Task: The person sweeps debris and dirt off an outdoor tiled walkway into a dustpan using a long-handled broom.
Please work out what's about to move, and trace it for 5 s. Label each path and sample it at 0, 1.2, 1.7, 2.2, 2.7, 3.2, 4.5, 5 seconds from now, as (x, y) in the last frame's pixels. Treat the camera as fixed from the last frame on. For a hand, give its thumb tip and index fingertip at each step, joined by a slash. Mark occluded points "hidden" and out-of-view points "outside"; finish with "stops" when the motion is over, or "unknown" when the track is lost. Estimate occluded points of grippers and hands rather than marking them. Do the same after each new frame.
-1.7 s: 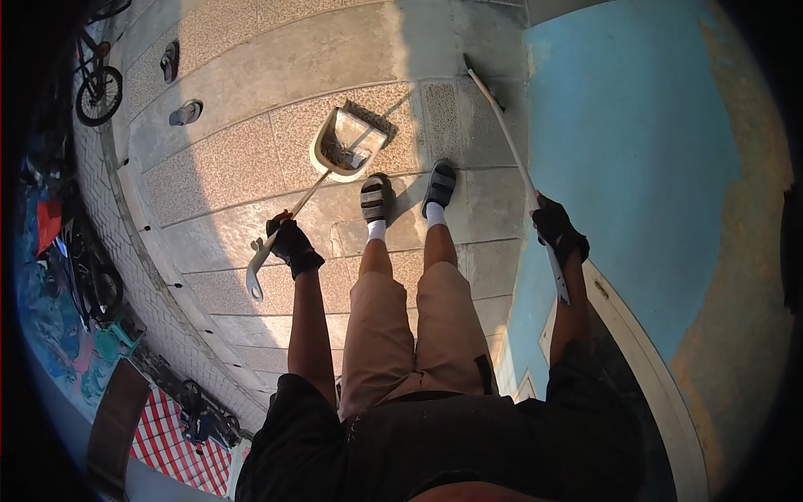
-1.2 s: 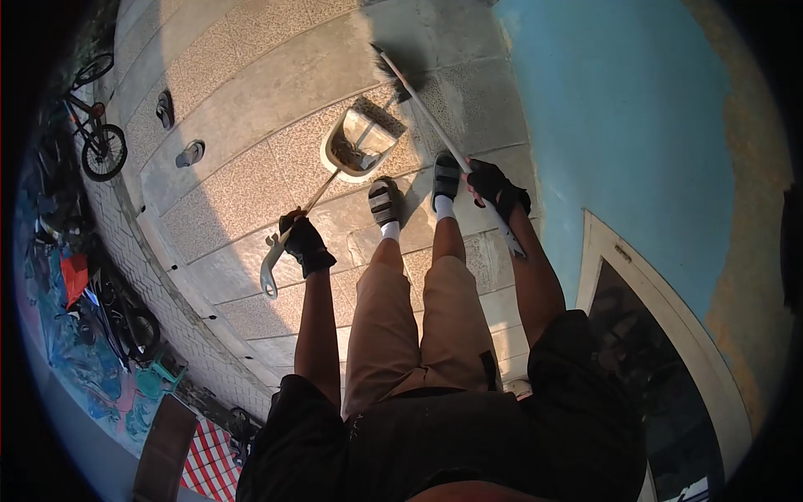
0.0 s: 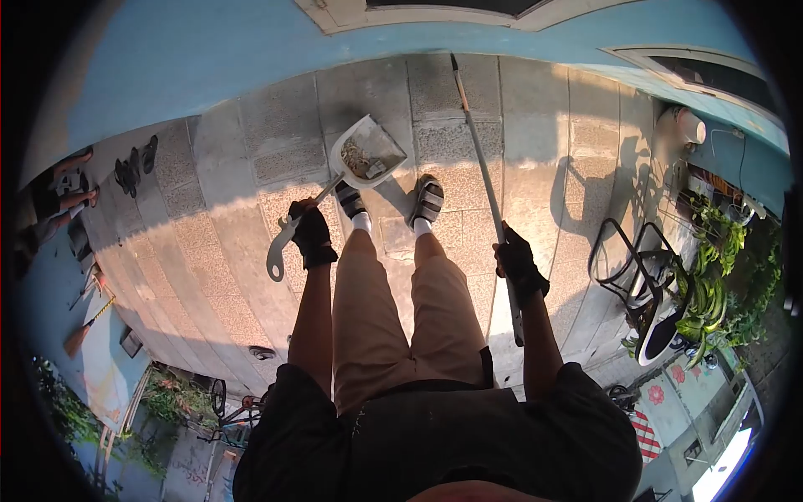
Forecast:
long-handled broom with black bristles: (478, 151) (412, 325) (348, 273) (339, 275) (346, 312) (310, 391) (375, 455) (383, 456)
white long-handled dustpan: (366, 154) (361, 157) (372, 172) (373, 166) stops
left hand: (311, 208)/(313, 204) (307, 175)/(310, 177) (340, 205)/(341, 207) (340, 186)/(341, 190) (326, 164)/(333, 147) (279, 392)/(283, 385) (375, 458)/(376, 455) (383, 459)/(383, 456)
right hand: (495, 247)/(502, 223) (363, 343)/(373, 338) (301, 325)/(313, 309) (289, 292)/(300, 284) (269, 341)/(288, 331) (261, 387)/(269, 382) (345, 452)/(343, 451) (353, 453)/(354, 449)

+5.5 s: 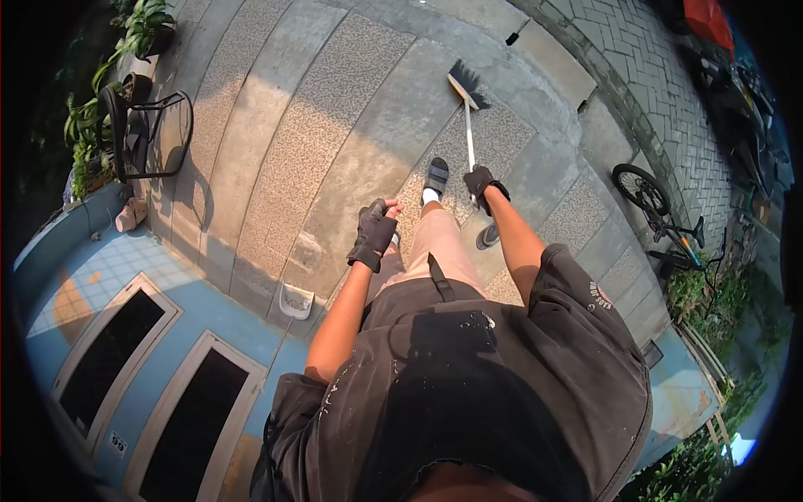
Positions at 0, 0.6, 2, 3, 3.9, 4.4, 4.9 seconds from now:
long-handled broom with black bristles: (469, 132) (445, 86) (362, 81) (316, 114) (347, 103) (374, 88) (309, 229)
left hand: (394, 208)/(396, 202) (397, 166)/(397, 161) (393, 99)/(397, 106) (352, 121)/(356, 120) (381, 115)/(385, 117) (406, 98)/(408, 100) (334, 226)/(334, 230)
right hand: (466, 177)/(467, 179) (457, 137)/(462, 123) (393, 124)/(390, 117) (372, 149)/(373, 143) (373, 132)/(376, 125) (400, 121)/(399, 112) (340, 242)/(341, 245)

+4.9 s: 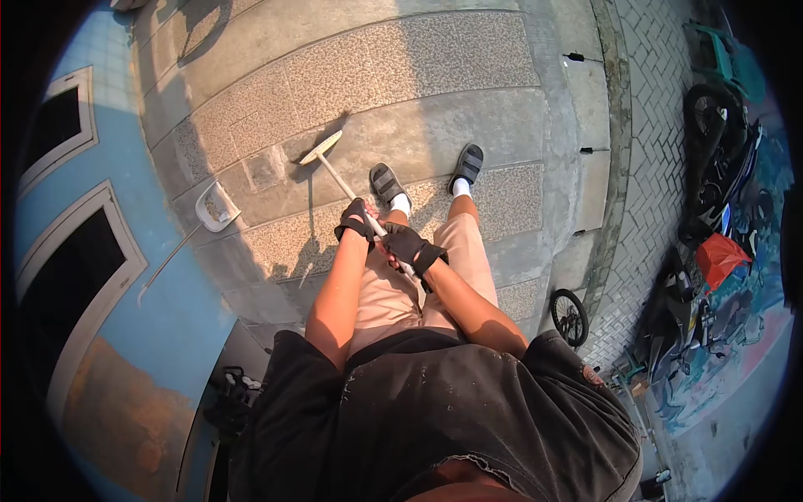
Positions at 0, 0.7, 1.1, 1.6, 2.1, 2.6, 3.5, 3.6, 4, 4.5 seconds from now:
long-handled broom with black bristles: (341, 183) (478, 101) (568, 10) outside outside outside outside outside outside outside
left hand: (364, 197)/(365, 205) (495, 148)/(498, 149) (562, 52)/(567, 57) outside (611, 4)/(614, 9) (558, 14)/(563, 19) (497, 4)/(503, 6) (458, 7)/(463, 8) outside (529, 8)/(530, 12)
right hand: (381, 235)/(374, 236) (538, 259)/(514, 223) (638, 210)/(626, 191) (613, 8)/(622, 19) outside/(650, 5) outside/(580, 3) outside outside outside outside

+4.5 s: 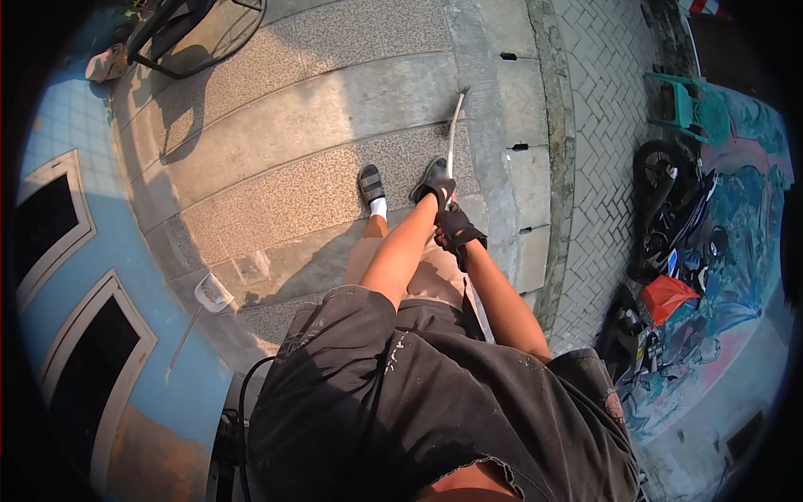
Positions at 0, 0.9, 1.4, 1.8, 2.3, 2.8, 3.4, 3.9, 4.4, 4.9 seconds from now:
long-handled broom with black bristles: (450, 151) (344, 130) (426, 50) (435, 2) (422, 10) outside (403, 12) (354, 40) (399, 18) (280, 46)
left hand: (453, 186)/(454, 189) (392, 155)/(401, 164) (452, 89)/(457, 100) (462, 46)/(463, 53) (438, 41)/(439, 51) (486, 13)/(473, 16) (450, 50)/(442, 58) (394, 56)/(395, 67) (436, 49)/(429, 55) (330, 52)/(334, 56)
right hand: (437, 214)/(439, 213) (433, 218)/(427, 187) (504, 154)/(490, 125) (478, 52)/(472, 53) (443, 32)/(444, 32) (494, 40)/(489, 43) (480, 38)/(469, 43) (414, 69)/(407, 73) (445, 63)/(442, 66) (363, 35)/(357, 40)

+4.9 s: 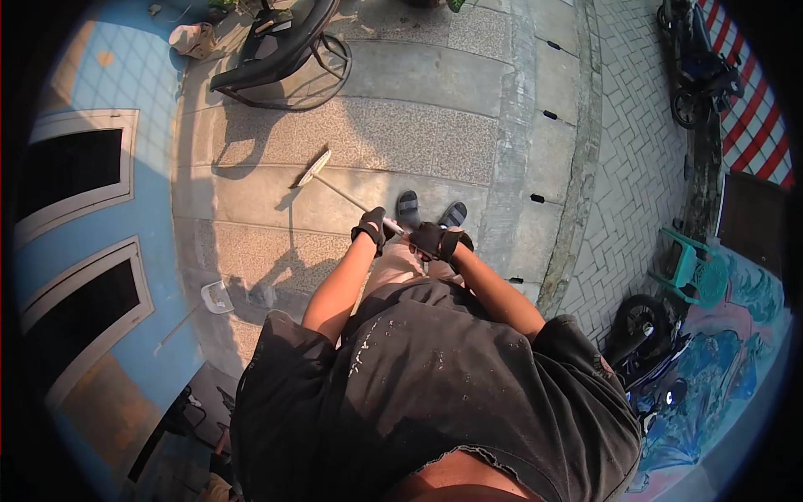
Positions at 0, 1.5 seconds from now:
long-handled broom with black bristles: (344, 197) (265, 106)
left hand: (380, 210)/(383, 214) (270, 110)/(273, 111)
right hand: (405, 236)/(400, 227) outside

